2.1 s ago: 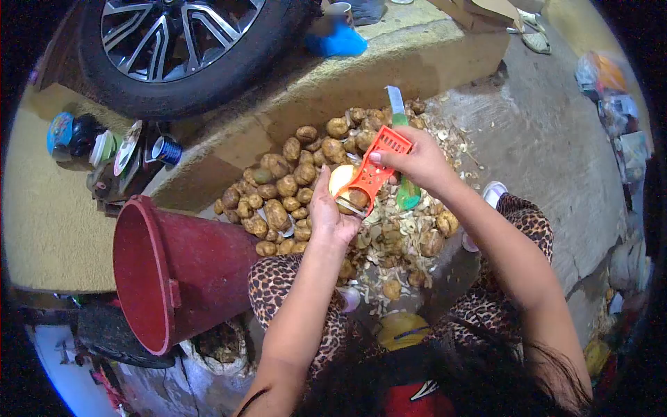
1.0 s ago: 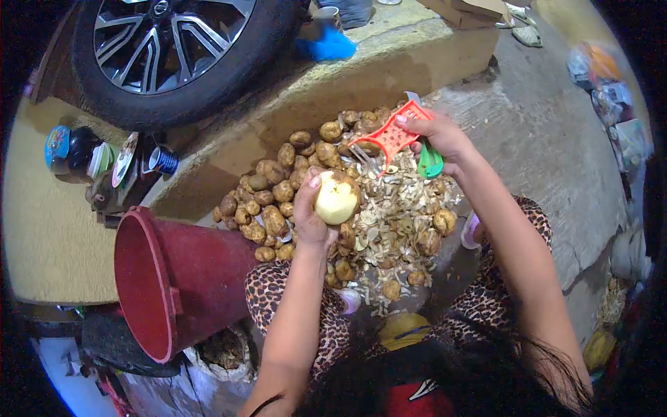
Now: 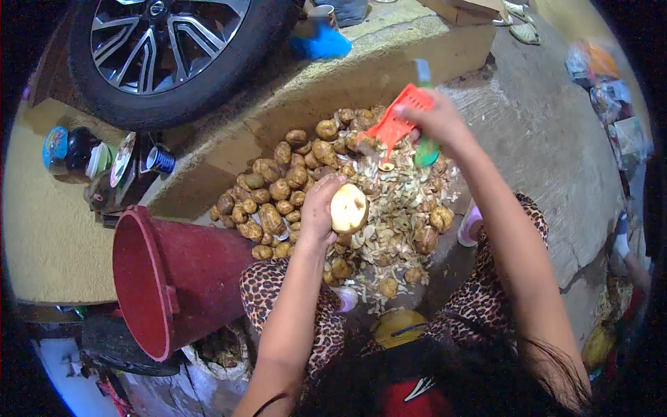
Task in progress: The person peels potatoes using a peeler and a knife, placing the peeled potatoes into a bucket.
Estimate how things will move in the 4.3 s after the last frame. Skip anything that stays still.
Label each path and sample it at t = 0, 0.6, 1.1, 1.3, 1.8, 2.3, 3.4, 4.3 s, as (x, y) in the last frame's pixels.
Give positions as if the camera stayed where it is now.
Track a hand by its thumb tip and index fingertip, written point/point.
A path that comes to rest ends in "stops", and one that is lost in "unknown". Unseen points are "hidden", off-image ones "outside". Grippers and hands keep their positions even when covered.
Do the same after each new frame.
orange plastic peeler: (395, 124) (371, 159) (381, 133) (384, 153) (375, 153) (380, 149) (387, 134) (369, 159)
green-handled knife: (425, 115) (400, 141) (415, 123) (414, 137) (407, 135) (410, 133) (421, 127) (399, 149)
large potato: (347, 207) (345, 204) (338, 208) (344, 210) (337, 210) (345, 206) (334, 204) (339, 195)
left hand: (336, 177)/(345, 176) (327, 175)/(340, 172) (329, 178)/(337, 178) (334, 181)/(343, 179) (331, 177)/(338, 178) (339, 178)/(345, 177) (322, 173)/(333, 175) (322, 166)/(335, 169)
right hand: (394, 106)/(399, 109) (370, 142)/(375, 141) (384, 121)/(390, 123) (383, 139)/(388, 140) (376, 134)/(383, 136) (379, 133)/(386, 135) (394, 116)/(398, 119) (372, 142)/(375, 143)

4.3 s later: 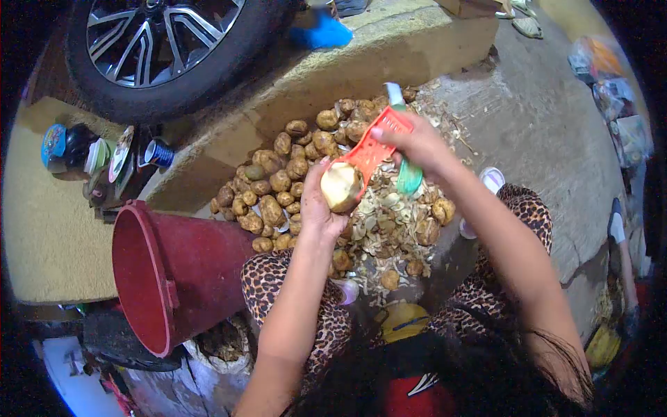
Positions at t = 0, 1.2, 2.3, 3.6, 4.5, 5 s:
orange plastic peeler: (372, 149) (382, 136) (391, 126) (393, 131) (360, 161) (382, 126)
green-handled knife: (402, 140) (414, 129) (424, 122) (422, 119) (391, 135) (413, 111)
large potato: (341, 187) (338, 183) (333, 175) (351, 182) (340, 183) (339, 192)
left hand: (323, 157)/(336, 159) (323, 160)/(351, 160) (328, 171)/(339, 155) (324, 164)/(353, 160) (316, 161)/(343, 156) (320, 165)/(345, 169)
right hand: (375, 132)/(378, 133) (385, 120)/(388, 121) (397, 108)/(402, 111) (394, 112)/(399, 115) (361, 146)/(371, 148) (378, 117)/(386, 120)

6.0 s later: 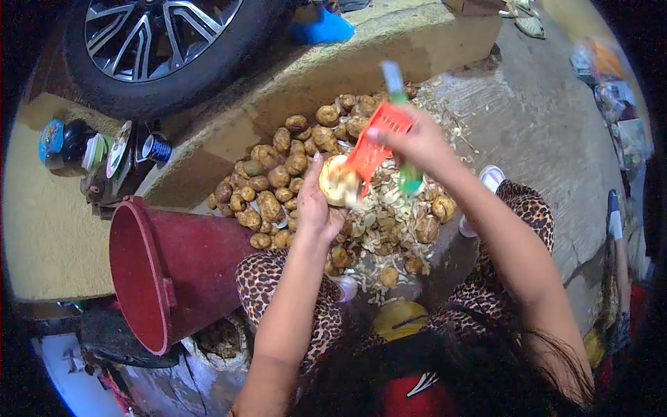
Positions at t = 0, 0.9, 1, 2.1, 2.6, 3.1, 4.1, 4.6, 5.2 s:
orange plastic peeler: (373, 148) (365, 157) (398, 109) (389, 132) (374, 158) (392, 121) (383, 141) (367, 161) (401, 107)
green-handled knife: (401, 128) (395, 132) (431, 98) (421, 119) (405, 134) (426, 113) (415, 128) (398, 139) (436, 103)
large potato: (340, 180) (338, 175) (338, 173) (350, 190) (342, 175) (346, 170) (343, 175) (338, 173) (348, 189)
left hand: (318, 156)/(344, 155) (308, 154)/(339, 149) (308, 156)/(338, 150) (314, 154)/(345, 154) (318, 153)/(339, 151) (324, 147)/(343, 144) (321, 157)/(339, 154) (323, 146)/(339, 149) (337, 164)/(353, 162)
right hand: (374, 132)/(382, 131) (369, 135)/(376, 131) (396, 98)/(402, 100) (392, 108)/(395, 113) (375, 142)/(379, 143) (393, 105)/(400, 110) (384, 123)/(389, 126) (367, 144)/(376, 144) (405, 89)/(408, 94)

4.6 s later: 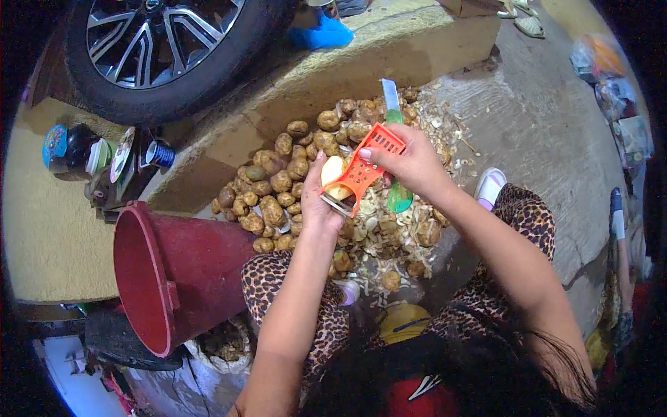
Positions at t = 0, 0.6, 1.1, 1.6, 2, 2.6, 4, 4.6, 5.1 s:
orange plastic peeler: (365, 168) (399, 113) (384, 140) (384, 139) (407, 114) (407, 115) (393, 136) (415, 120) (387, 138)
green-handled knife: (395, 145) (433, 109) (416, 129) (418, 128) (439, 110) (440, 111) (426, 123) (445, 104) (421, 134)
large potato: (338, 179) (346, 195) (342, 187) (354, 183) (351, 193) (348, 189) (354, 183) (350, 191) (344, 190)
left hand: (322, 153)/(338, 155) (336, 170)/(352, 168) (321, 160)/(355, 167) (367, 208)/(367, 173) (356, 228)/(369, 178) (346, 219)/(365, 173) (335, 156)/(362, 156) (366, 211)/(356, 173) (365, 208)/(349, 171)
right hand: (364, 151)/(373, 151) (402, 95)/(405, 99) (386, 124)/(390, 127) (386, 124)/(393, 128) (405, 102)/(409, 106) (411, 99)/(415, 104) (392, 121)/(400, 124) (417, 106)/(425, 106) (396, 119)/(397, 125)

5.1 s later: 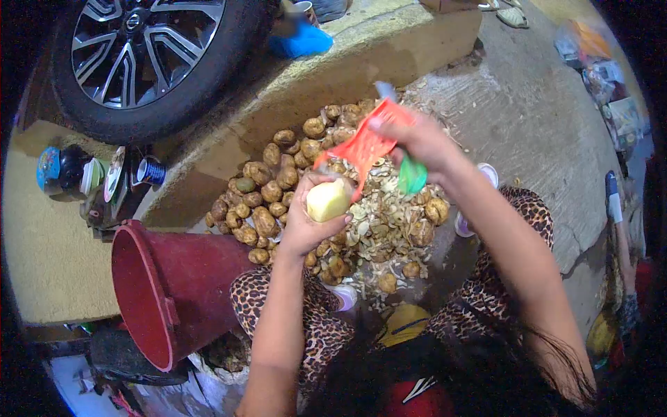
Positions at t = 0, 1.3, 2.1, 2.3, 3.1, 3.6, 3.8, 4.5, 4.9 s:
orange plastic peeler: (366, 146) (372, 126) (357, 171) (364, 151) (438, 85) (447, 95) (434, 99) (386, 135) (376, 146)
green-handled knife: (400, 139) (408, 120) (383, 148) (396, 129) (468, 103) (473, 81) (457, 82) (402, 107) (385, 115)
large potato: (328, 200) (326, 199) (337, 202) (334, 200) (344, 166) (345, 164) (344, 168) (148, 293) hidden
left hand: (349, 217)/(331, 182) (306, 173)/(325, 173) (319, 167)/(341, 172) (321, 170)/(342, 174) (311, 209)/(311, 211) (347, 165)/(344, 154) (348, 172)/(345, 160) (140, 285)/(119, 283) (211, 208)/(209, 202)
right hand: (373, 125)/(375, 131) (376, 109)/(380, 112) (357, 145)/(366, 143) (365, 136)/(372, 134) (452, 67)/(451, 71) (452, 75)/(459, 77) (436, 81)/(442, 79) (382, 120)/(389, 114) (372, 131)/(381, 126)

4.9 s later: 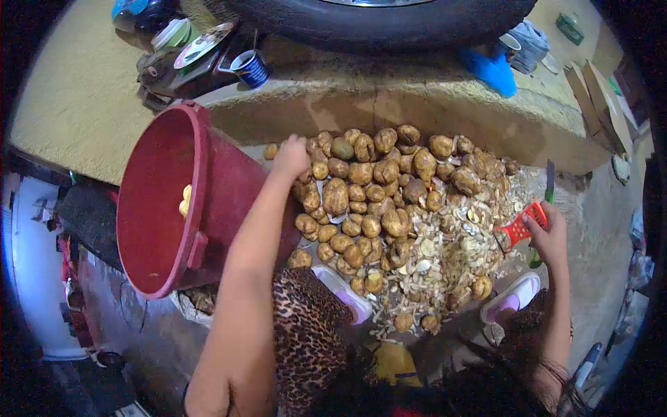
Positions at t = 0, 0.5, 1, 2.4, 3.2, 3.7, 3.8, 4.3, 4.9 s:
orange plastic peeler: (520, 228) (520, 238) (501, 214) (443, 340) (449, 319) (477, 315) (488, 308) (513, 297) (546, 261)
green-handled knife: (545, 213) (541, 221) (524, 186) (459, 313) (464, 295) (499, 280) (517, 279) (540, 296) (563, 272)
round brown potato: hidden (314, 162) (357, 121) (449, 299) (446, 287) (444, 288) (448, 286) (460, 284) (458, 288)
left hand: (303, 153)/(303, 144) (323, 174)/(319, 156) (371, 140)/(359, 97) (438, 281)/(439, 295) (439, 263)/(447, 267) (438, 258)/(448, 267) (445, 260)/(455, 267) (458, 256)/(471, 263) (458, 255)/(464, 262)
right hand: (527, 216)/(534, 216) (524, 232)/(532, 234) (505, 212)/(512, 206) (448, 346)/(452, 340) (456, 325)/(457, 319) (483, 312)/(489, 302) (494, 304)/(500, 296) (533, 287)/(526, 278) (562, 254)/(555, 249)

